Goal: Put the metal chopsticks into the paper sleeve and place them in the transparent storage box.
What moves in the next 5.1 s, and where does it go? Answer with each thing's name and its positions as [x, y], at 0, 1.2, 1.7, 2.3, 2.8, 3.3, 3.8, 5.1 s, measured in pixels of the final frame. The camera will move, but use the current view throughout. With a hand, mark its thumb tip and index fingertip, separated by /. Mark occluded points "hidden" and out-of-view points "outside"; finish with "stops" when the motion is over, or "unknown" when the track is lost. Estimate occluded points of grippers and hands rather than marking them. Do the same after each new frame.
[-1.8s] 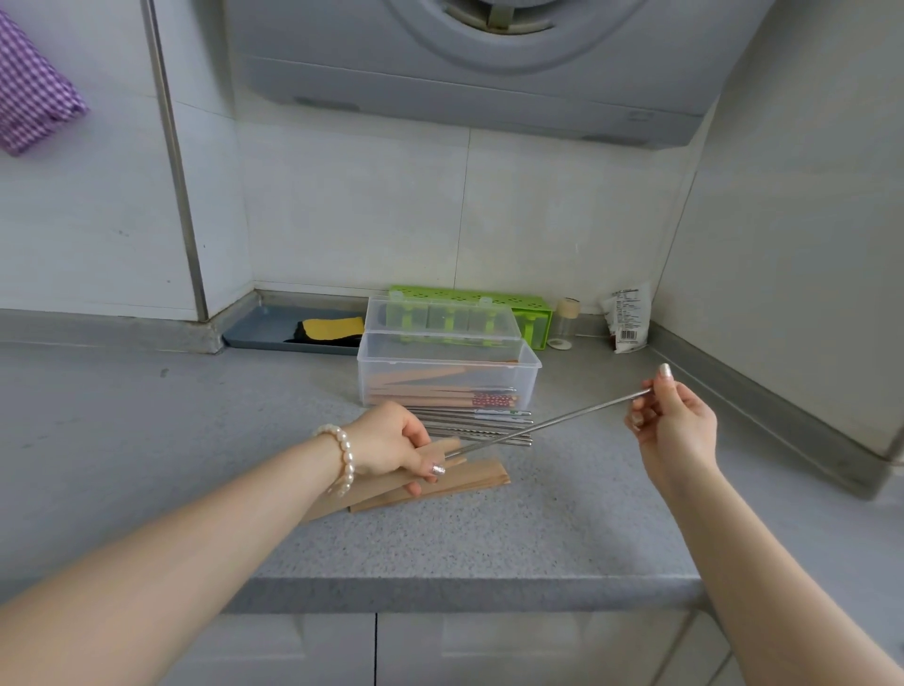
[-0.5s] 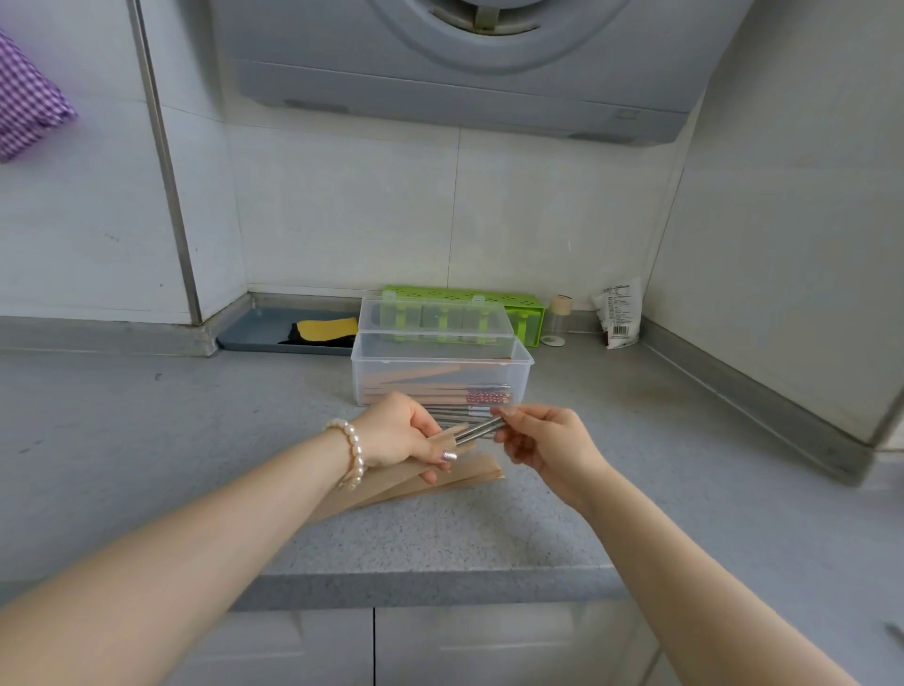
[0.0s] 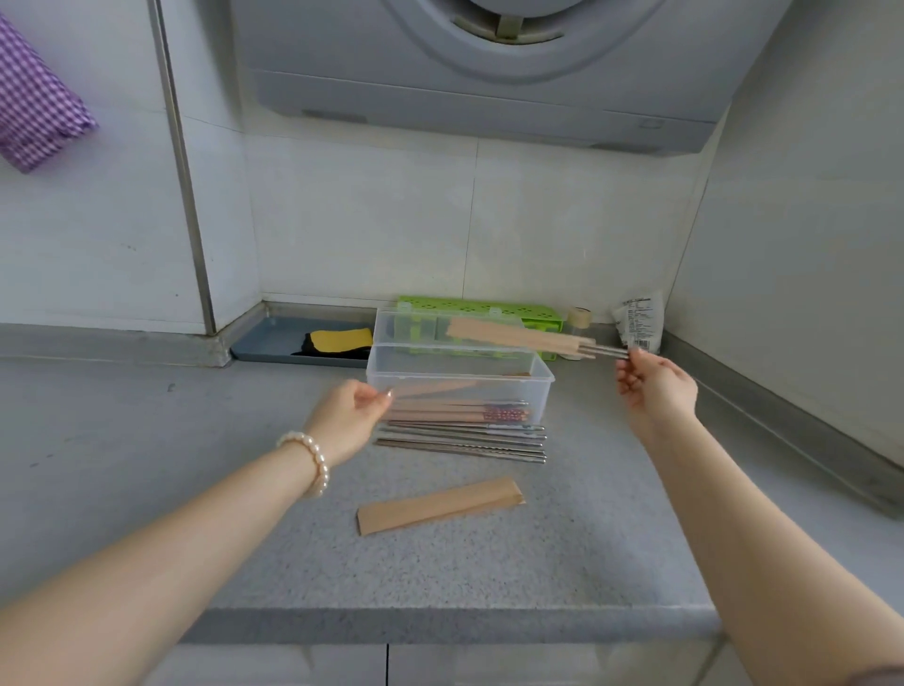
brown paper sleeve: [439, 504] [441, 501] [436, 475] [417, 440] [413, 430] [421, 456] [424, 472] [431, 506]
metal chopstick with green end: hidden hidden hidden hidden [478, 426] [578, 362] [538, 397] [558, 401]
left hand: [394, 393]/[383, 396] [430, 517]/[427, 490] [428, 473]/[419, 469] [393, 455]/[402, 434] [416, 444]/[417, 438] [438, 484]/[452, 431] [457, 443]/[456, 480] [461, 432]/[490, 492]
right hand: [627, 353]/[631, 356] [526, 458]/[531, 454] [530, 452]/[538, 446] [546, 432]/[535, 435] [550, 428]/[547, 431] [676, 344]/[652, 352] [632, 322]/[616, 341] [622, 345]/[613, 351]

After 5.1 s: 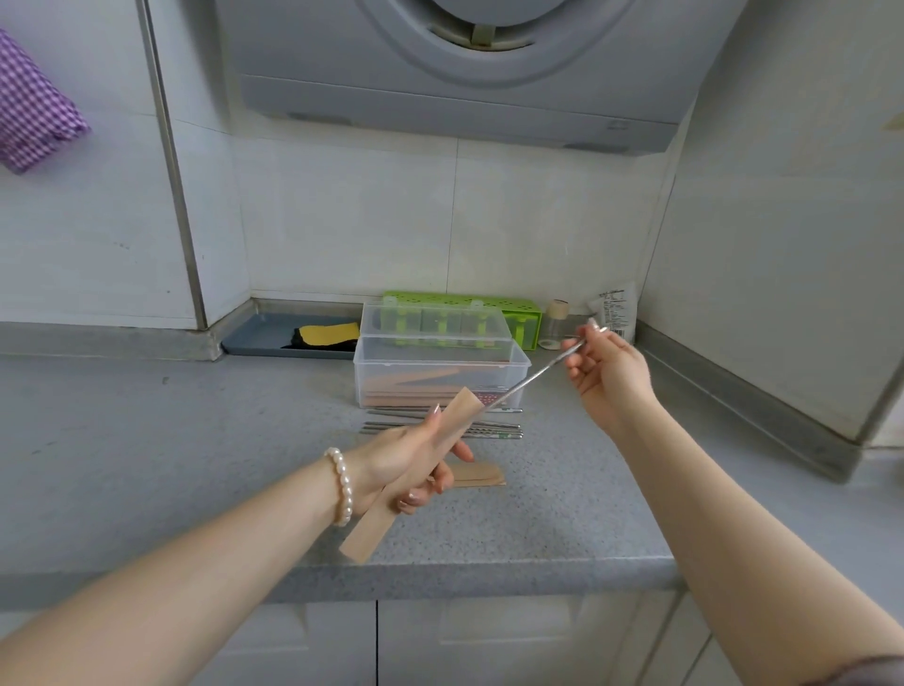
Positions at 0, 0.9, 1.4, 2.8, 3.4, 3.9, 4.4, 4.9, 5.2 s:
brown paper sleeve: [414, 474] [436, 459] [413, 485] [404, 498] [408, 495] [401, 505] [390, 494] [385, 496] [377, 495]
metal chopstick with green end: [530, 379] [539, 381] [562, 361] [543, 362] [542, 362] [520, 397] [476, 421] [455, 414] [454, 422]
left hand: [441, 407]/[467, 461] [450, 418]/[442, 421] [445, 457]/[452, 407] [448, 436]/[463, 435] [443, 425]/[461, 434] [459, 432]/[475, 450] [456, 421]/[463, 445] [434, 442]/[442, 448] [421, 464]/[433, 459]
right hand: [585, 327]/[577, 332] [615, 333]/[607, 337] [637, 315]/[628, 325] [618, 302]/[606, 316] [619, 301]/[608, 316] [564, 332]/[578, 332] [512, 363]/[491, 402] [518, 408]/[513, 408] [515, 407]/[516, 410]

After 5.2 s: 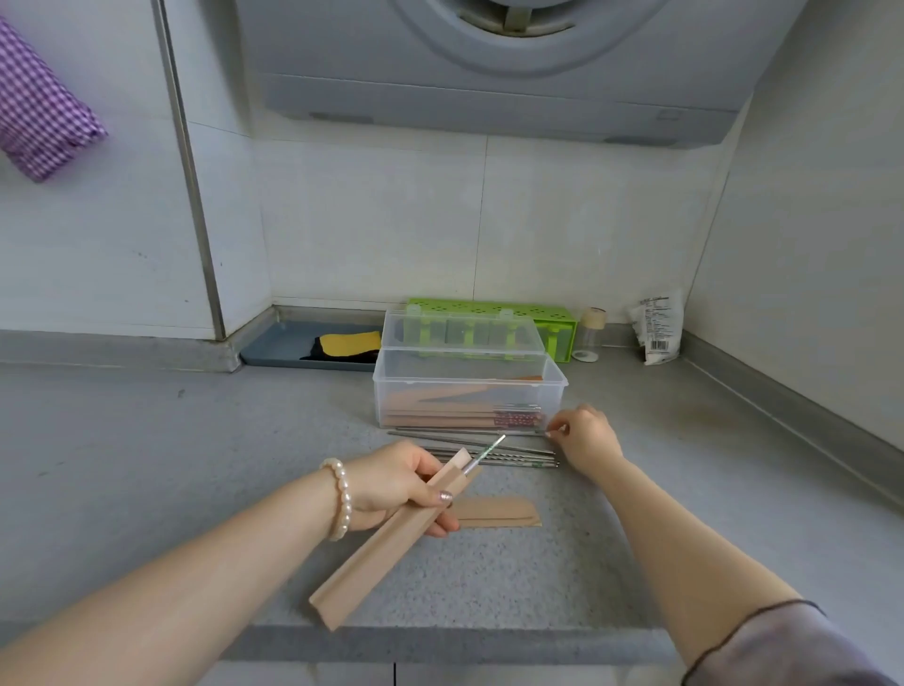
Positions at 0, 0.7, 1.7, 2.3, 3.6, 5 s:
brown paper sleeve: [395, 537] [412, 526] [424, 525] [416, 529] [519, 347] hidden
brown paper sleeve: [473, 511] [473, 511] [473, 511] [473, 511] [473, 511] [426, 475]
metal chopstick with green end: [483, 454] [508, 454] [529, 457] [521, 461] [592, 344] hidden
metal chopstick with green end: [466, 433] [561, 399] [546, 441] [522, 455] [590, 338] hidden
left hand: [446, 502]/[459, 495] [459, 503]/[465, 499] [471, 507]/[480, 499] [462, 511]/[474, 506] [432, 479]/[432, 484] [432, 489]/[420, 493]
right hand: [549, 430]/[550, 432] [639, 371]/[630, 369] [603, 383]/[594, 389] [546, 405]/[521, 386] [614, 334]/[614, 341] [543, 431]/[547, 436]

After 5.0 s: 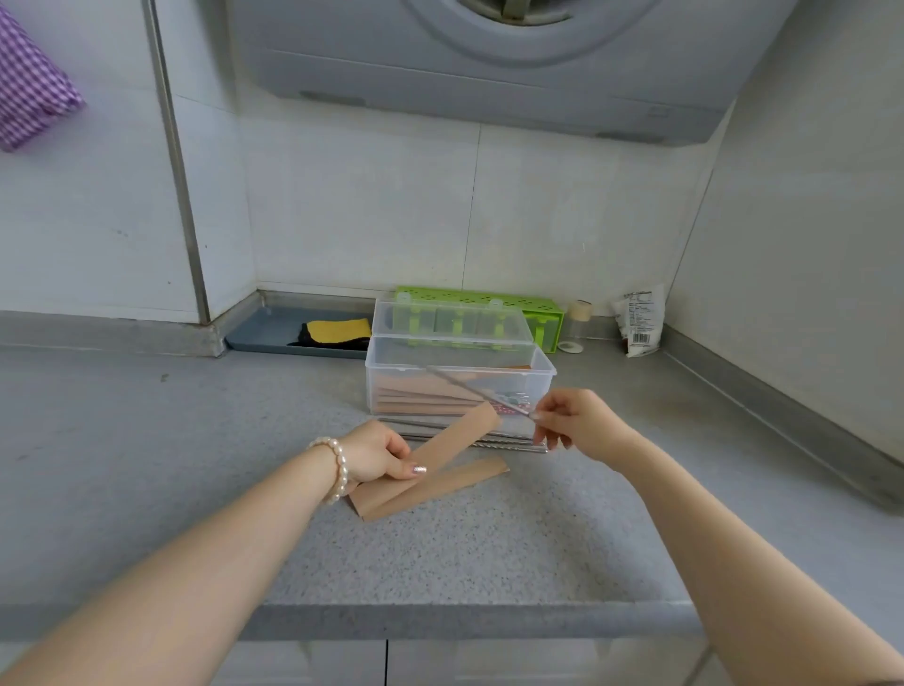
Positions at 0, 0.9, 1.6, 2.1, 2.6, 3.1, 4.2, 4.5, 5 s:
brown paper sleeve: [427, 457] [463, 448] [423, 492] [420, 506] [418, 514] [422, 541] [420, 536] [421, 535] [353, 522]
metal chopstick: [483, 395] [527, 384] [534, 354] [595, 379] [596, 380] [532, 435] [516, 457] [511, 447] [442, 437]
left hand: [424, 474]/[414, 477] [458, 447]/[463, 446] [476, 431]/[476, 438] [473, 432]/[488, 442] [471, 430]/[487, 454] [497, 453]/[503, 492] [491, 461]/[496, 499] [485, 455]/[492, 492] [413, 460]/[421, 473]
right hand: [534, 418]/[537, 423] [524, 396]/[549, 378] [581, 344]/[560, 345] [691, 331]/[654, 353] [682, 323]/[643, 353] [553, 405]/[531, 430] [538, 422]/[548, 439] [553, 400]/[549, 408] [533, 433]/[535, 437]

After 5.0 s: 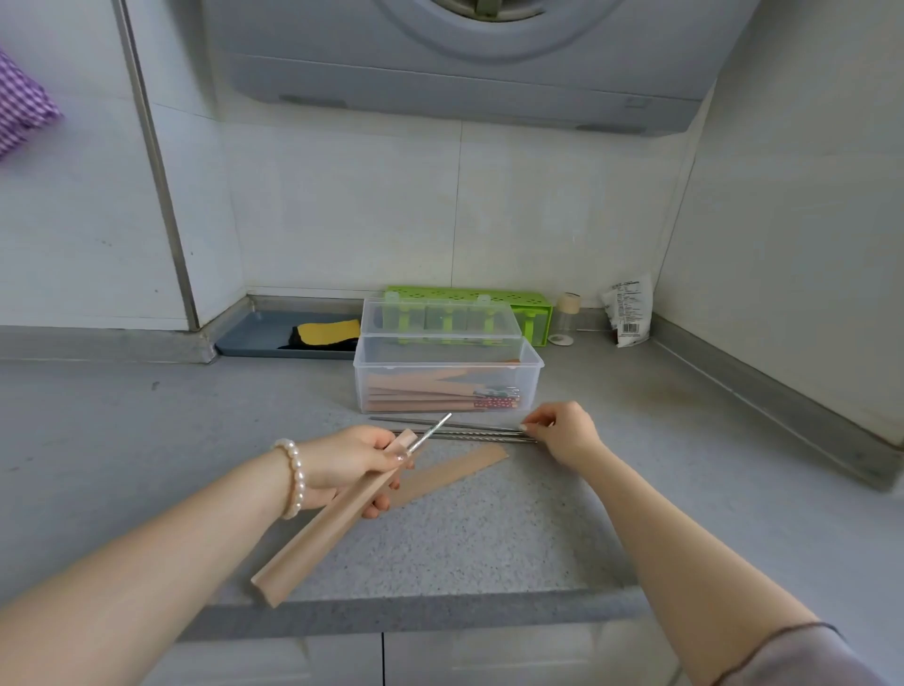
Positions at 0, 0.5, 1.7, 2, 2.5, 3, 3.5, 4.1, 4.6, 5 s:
brown paper sleeve: [338, 518] [325, 516] [370, 524] [374, 525] [376, 528] [376, 518] [390, 527] [469, 337] [421, 384] [421, 384]
metal chopstick: [429, 433] [424, 441] [478, 448] [482, 449] [487, 452] [483, 437] [492, 440] [543, 324] hidden hidden
metal chopstick: [455, 424] [455, 424] [552, 405] [550, 410] [553, 404] [488, 426] [488, 433] [540, 318] hidden hidden
left hand: [401, 457]/[410, 469] [393, 463]/[400, 470] [433, 488]/[450, 472] [436, 490]/[452, 476] [440, 493]/[455, 484] [442, 478]/[458, 473] [460, 482]/[472, 476] [436, 498]/[417, 489] [431, 504]/[414, 489] [431, 477]/[418, 468]
right hand: [522, 426]/[525, 430] [516, 425]/[520, 428] [637, 347]/[632, 332] [631, 350]/[626, 334] [630, 344]/[627, 329] [528, 381]/[505, 399] [509, 413]/[499, 416] [564, 317]/[566, 315] [505, 339]/[514, 363] [500, 445]/[510, 439]

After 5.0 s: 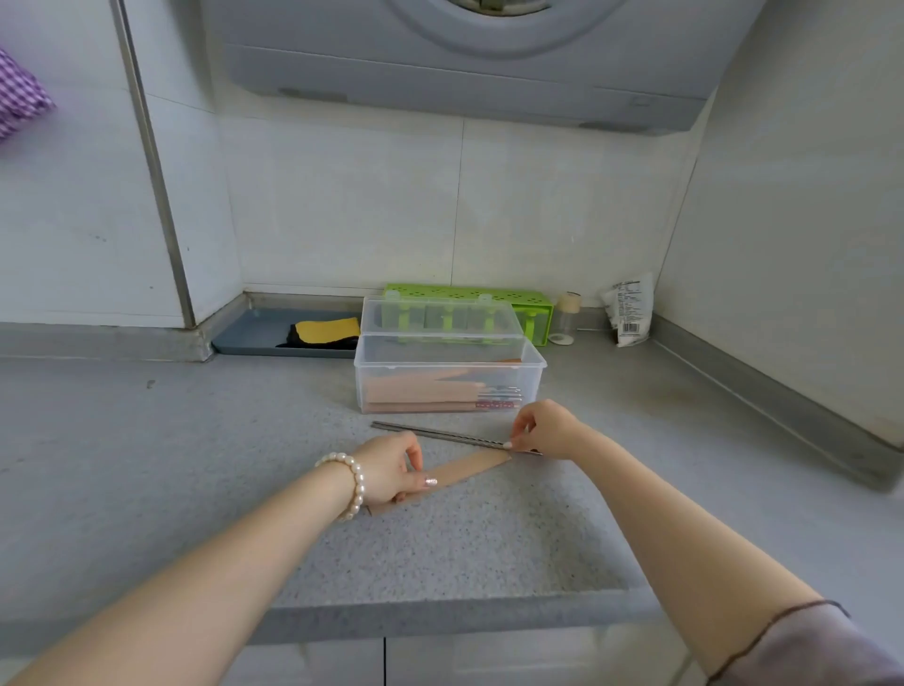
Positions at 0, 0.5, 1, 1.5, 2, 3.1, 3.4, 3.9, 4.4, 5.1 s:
brown paper sleeve: [441, 475] [451, 486] [467, 478] [474, 440] [470, 437] [360, 508] [353, 511] [353, 517] [397, 508] [386, 533]
pair of twisted metal chopsticks: [455, 438] [469, 452] [481, 405] [525, 347] [492, 336] [519, 436] [524, 439] [528, 450] [518, 450] [546, 396]
left hand: [433, 478]/[421, 469] [434, 484]/[420, 482] [465, 469]/[445, 453] [440, 437]/[451, 428] [486, 435]/[460, 388] [420, 421]/[434, 436] [423, 443]/[438, 450] [432, 425]/[446, 461] [469, 429]/[475, 472] [468, 445]/[464, 458]
right hand: [502, 446]/[512, 440] [513, 464]/[527, 464] [536, 433]/[544, 443] [557, 408]/[542, 408] [489, 402]/[511, 417] [581, 420]/[596, 433] [594, 421]/[606, 434] [593, 428]/[606, 437] [578, 419]/[584, 421] [595, 337]/[596, 342]

